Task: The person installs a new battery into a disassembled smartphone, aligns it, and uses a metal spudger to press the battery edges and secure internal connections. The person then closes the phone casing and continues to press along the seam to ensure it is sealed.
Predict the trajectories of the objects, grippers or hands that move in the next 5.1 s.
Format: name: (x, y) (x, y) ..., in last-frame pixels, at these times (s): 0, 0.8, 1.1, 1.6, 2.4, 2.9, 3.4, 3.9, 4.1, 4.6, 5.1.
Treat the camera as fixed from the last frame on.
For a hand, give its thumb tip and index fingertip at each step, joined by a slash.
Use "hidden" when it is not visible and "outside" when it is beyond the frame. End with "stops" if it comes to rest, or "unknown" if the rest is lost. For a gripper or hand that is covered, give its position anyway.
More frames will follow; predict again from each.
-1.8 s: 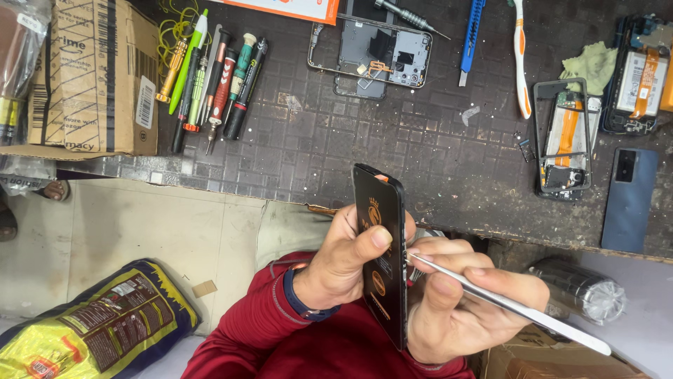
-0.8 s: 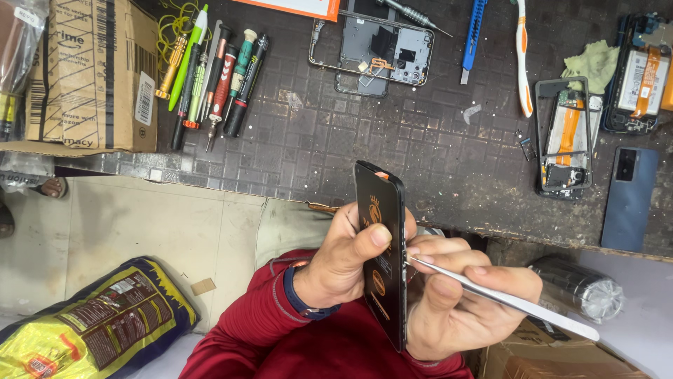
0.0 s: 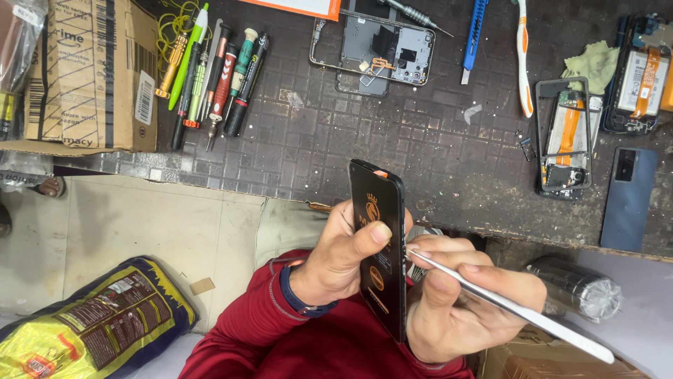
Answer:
black smartphone with orange-printed screen film: (380, 247) (383, 235) (388, 204) (403, 179) (396, 183) (393, 182) (391, 180) (387, 175) stops
long metal tweezers (spudger): (508, 305) (504, 271) (496, 216) (498, 189) (490, 201) (489, 198) (485, 203) (475, 193) (475, 192) (473, 193) (473, 197)
left hand: (382, 230)/(394, 229) (392, 212)/(401, 206) (396, 179)/(408, 180) (409, 151)/(420, 155) (400, 158)/(413, 161) (398, 156)/(411, 160) (395, 156)/(407, 160) (393, 151)/(399, 156) stops
right hand: (439, 271)/(481, 269) (441, 243)/(463, 245) (452, 199)/(468, 196) (464, 175)/(476, 172) (446, 186)/(464, 185) (444, 181)/(458, 183) (437, 181)/(455, 185) (430, 173)/(447, 172) stops

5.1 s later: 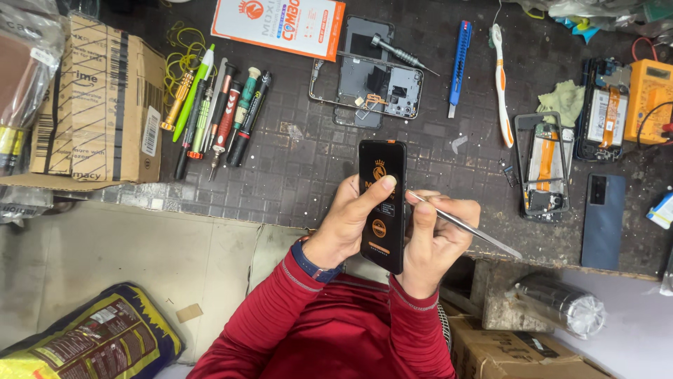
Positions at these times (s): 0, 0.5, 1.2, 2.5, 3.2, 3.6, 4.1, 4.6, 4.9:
black smartphone with orange-printed screen film: (383, 205) (383, 206) (387, 209) (388, 206) (388, 190) (388, 189) (389, 190) (391, 193) (386, 206)
long metal tweezers (spudger): (465, 225) (467, 226) (470, 228) (489, 227) (494, 207) (493, 209) (490, 212) (490, 214) (484, 202)
left hand: (388, 181)/(394, 186) (389, 181)/(395, 186) (391, 182)/(398, 189) (391, 178)/(397, 183) (372, 168)/(388, 159) (376, 170)/(389, 157) (375, 171)/(389, 145) (378, 173)/(391, 160) (381, 173)/(393, 177)
right hand: (422, 204)/(438, 204) (423, 205)/(439, 204) (424, 205)/(437, 205) (465, 208)/(466, 201) (480, 206)/(461, 221) (482, 209)/(458, 221) (481, 213)/(457, 222) (481, 217)/(456, 226) (470, 209)/(452, 214)

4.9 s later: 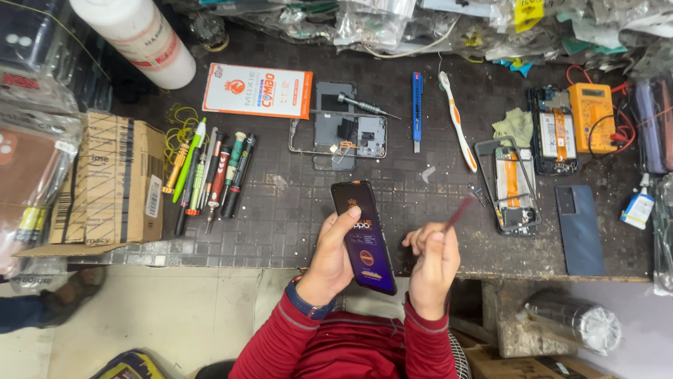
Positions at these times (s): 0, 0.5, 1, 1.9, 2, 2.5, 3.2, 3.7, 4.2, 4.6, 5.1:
black smartphone with orange-printed screen film: (364, 237) (362, 241) (363, 243) (364, 243) (364, 242) (360, 236) (365, 237) (349, 238) (374, 249) (398, 270) (403, 261)
long metal tweezers (spudger): (450, 223) (396, 219) (395, 216) (392, 213) (393, 212) (392, 232) (386, 250) (372, 255) (398, 258) (418, 273) (415, 243)
left hand: (355, 208)/(367, 211) (353, 212)/(370, 215) (356, 213)/(370, 215) (357, 212)/(369, 214) (355, 212)/(367, 212) (345, 208)/(363, 213) (349, 209)/(363, 196) (338, 225)/(353, 210) (349, 241)/(372, 197) (395, 284)/(391, 224) (399, 256)/(403, 241)
right hand: (439, 231)/(424, 238) (385, 239)/(381, 236) (385, 236)/(385, 241) (384, 236)/(385, 240) (384, 234)/(387, 240) (364, 273)/(378, 247) (370, 261)/(382, 244) (361, 267)/(376, 246) (382, 270)/(401, 259) (406, 280)/(417, 260) (404, 268)/(413, 241)

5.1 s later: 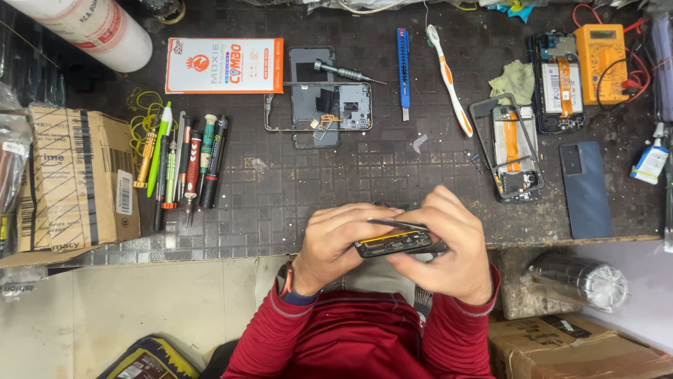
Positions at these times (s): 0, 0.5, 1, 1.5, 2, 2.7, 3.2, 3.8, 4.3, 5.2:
black smartphone with orange-printed screen film: (389, 244) (380, 228) (358, 237) (370, 239) (393, 225) (368, 229) (372, 229) (374, 230) (374, 230) (369, 226)
long metal tweezers (spudger): (402, 224) (405, 223) (385, 251) (499, 240) (510, 215) (480, 236) (479, 271) (485, 274) (484, 225) (483, 247)
left hand: (386, 239)/(387, 224) (382, 234)/(371, 196) (400, 236)/(361, 193) (374, 263)/(415, 194) (394, 231)/(417, 195) (385, 240)/(389, 208) (389, 241)/(394, 211) (389, 239)/(400, 211) (394, 242)/(403, 211) (389, 232)/(394, 205)
right hand: (392, 252)/(400, 222) (385, 225)/(400, 219) (360, 280)/(379, 240) (472, 251)/(448, 236) (470, 228)/(460, 206) (423, 249)/(435, 235) (417, 254)/(432, 245) (414, 244)/(423, 238) (416, 237)/(415, 234) (422, 244)/(422, 235)

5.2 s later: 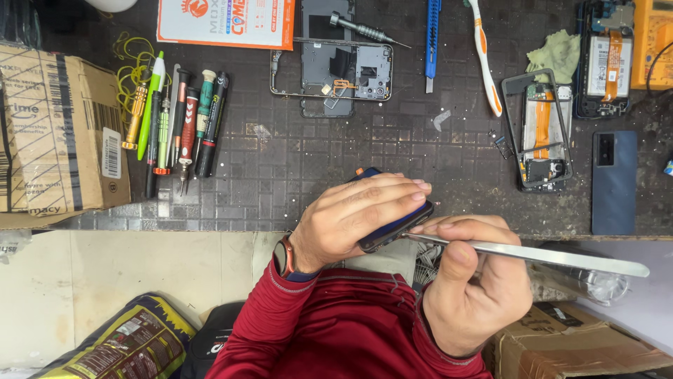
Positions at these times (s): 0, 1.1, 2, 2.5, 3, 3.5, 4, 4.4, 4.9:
long metal tweezers (spudger): (524, 253) (521, 280) (432, 320) (399, 316) (540, 273) (535, 252) (538, 268) (509, 314) (407, 312)
left hand: (407, 222)/(418, 193) (408, 223)/(421, 194) (419, 229)/(425, 194) (427, 231)/(427, 194) (424, 224)/(418, 193) (428, 229)/(415, 195) (430, 232)/(419, 196) (428, 224)/(423, 192) (425, 214)/(419, 185)
right hand: (451, 244)/(447, 230) (437, 237)/(439, 226) (411, 257)/(421, 247) (405, 246)/(398, 254) (493, 274)/(481, 238) (459, 248)/(468, 238) (447, 244)/(457, 233) (435, 238)/(447, 235) (407, 237)/(405, 240)

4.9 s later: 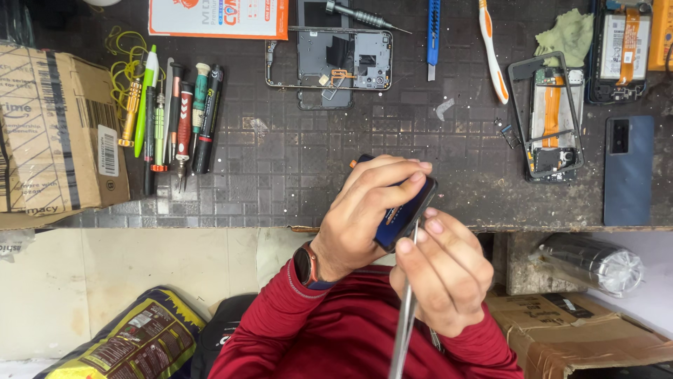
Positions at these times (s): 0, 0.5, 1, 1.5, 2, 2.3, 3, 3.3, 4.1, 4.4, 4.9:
black smartphone with orange-printed screen film: (393, 205) (388, 206) (377, 209) (373, 211) (374, 211) (376, 213) (372, 211) (374, 212) (374, 212) (373, 211) (378, 203)
long metal tweezers (spudger): (406, 311) (390, 310) (542, 225) (519, 218) (499, 226) (497, 226) (501, 230) (506, 251) (516, 259) (519, 225) (482, 295)
left hand: (425, 209)/(417, 179) (417, 212)/(406, 181) (405, 209)/(394, 183) (403, 213)/(390, 184) (402, 215)/(390, 185) (405, 215)/(391, 186) (401, 209)/(388, 182) (407, 220)/(391, 185) (410, 224)/(392, 186) (411, 225)/(391, 186) (409, 211)/(391, 173)
right hand: (406, 232)/(403, 237) (389, 246)/(393, 253) (530, 235)/(491, 225) (495, 229)/(491, 226) (504, 227)/(487, 239) (504, 223)/(483, 242) (457, 233)/(467, 223) (441, 238)/(461, 229) (426, 239)/(446, 224) (426, 219)/(431, 214) (403, 223)/(416, 220)

